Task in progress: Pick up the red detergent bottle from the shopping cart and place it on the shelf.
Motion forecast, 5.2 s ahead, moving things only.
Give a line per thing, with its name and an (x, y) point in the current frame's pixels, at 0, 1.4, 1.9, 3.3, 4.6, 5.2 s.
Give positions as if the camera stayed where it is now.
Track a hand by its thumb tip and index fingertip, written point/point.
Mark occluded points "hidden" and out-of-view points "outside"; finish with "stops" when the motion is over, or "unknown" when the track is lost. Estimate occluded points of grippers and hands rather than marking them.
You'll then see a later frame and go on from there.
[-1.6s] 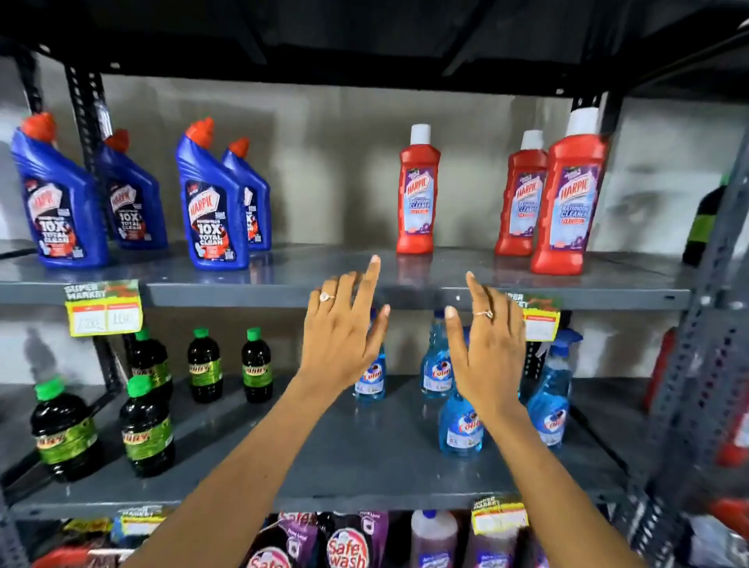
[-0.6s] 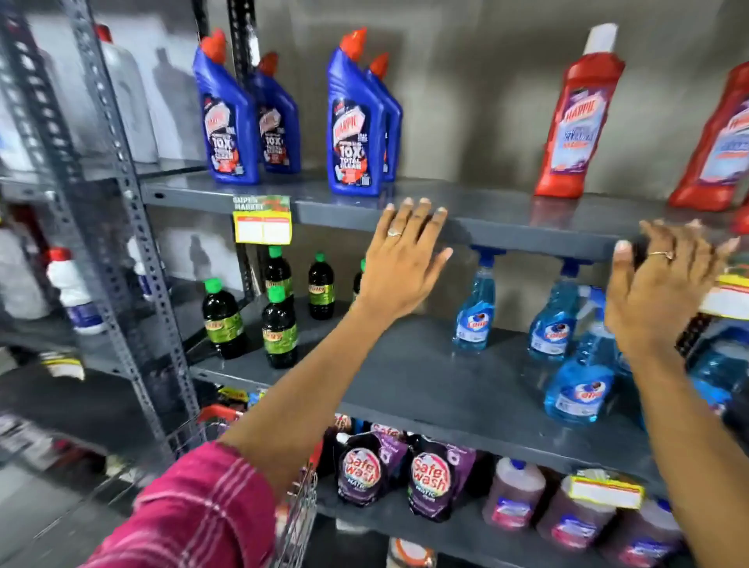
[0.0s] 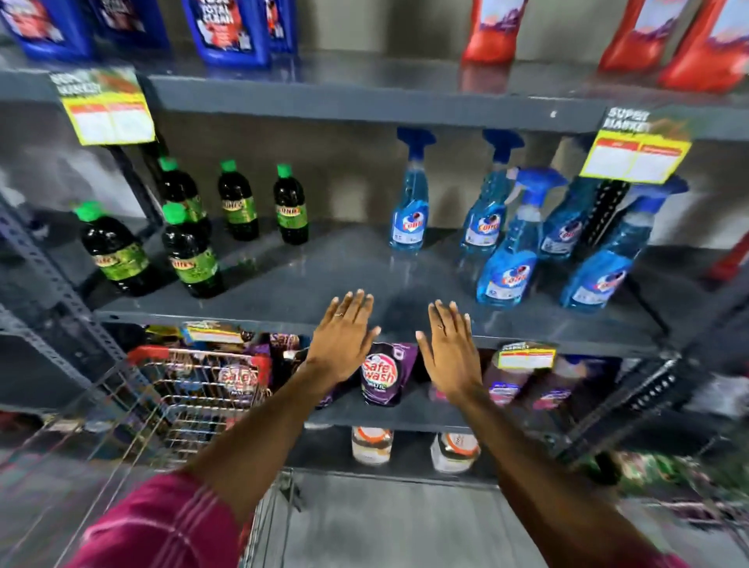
red Harpic detergent bottle: hidden (190, 523) (175, 499) outside outside (465, 33)
left hand: (377, 327)/(367, 295) (174, 540)/(166, 544) (164, 514)/(152, 520) outside outside (206, 190)/(194, 171)
right hand: (422, 333)/(435, 315) (195, 518)/(202, 511) (182, 499)/(180, 489) outside outside (253, 169)/(237, 163)

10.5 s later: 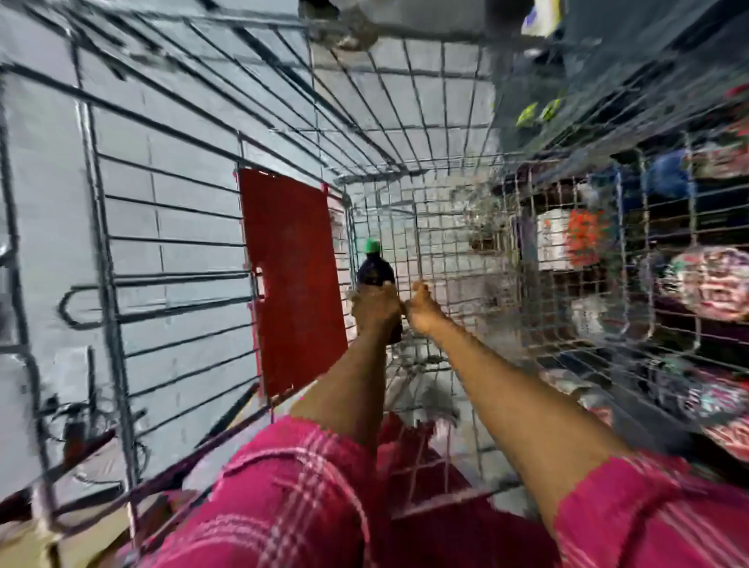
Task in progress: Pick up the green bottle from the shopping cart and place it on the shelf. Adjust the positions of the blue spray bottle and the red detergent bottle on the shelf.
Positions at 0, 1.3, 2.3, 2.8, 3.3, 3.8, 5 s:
dark bottle with green cap and label: (377, 287) hidden hidden hidden outside hidden hidden
left hand: (386, 286)/(377, 291) outside unknown
right hand: (401, 305)/(411, 291) outside unknown

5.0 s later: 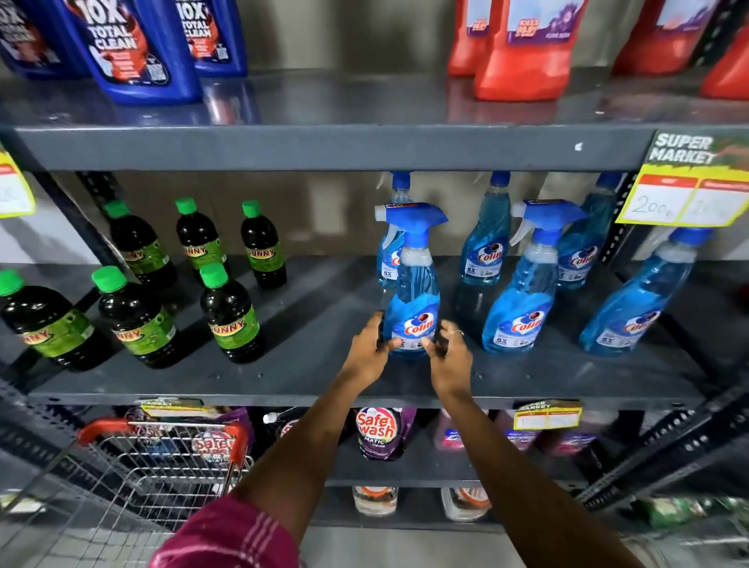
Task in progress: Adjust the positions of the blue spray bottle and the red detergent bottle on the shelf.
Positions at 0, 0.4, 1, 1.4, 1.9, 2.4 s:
red Harpic detergent bottle: (530, 45) (530, 45) (530, 45) (530, 45) outside outside
left hand: (399, 340)/(393, 313) (398, 339)/(392, 311) (431, 293)/(433, 258) outside (512, 63)/(509, 17) (514, 55)/(506, 3)
right hand: (428, 341)/(440, 323) (427, 339)/(441, 322) (459, 296)/(454, 284) outside (518, 50)/(531, 11) (517, 37)/(537, 12)

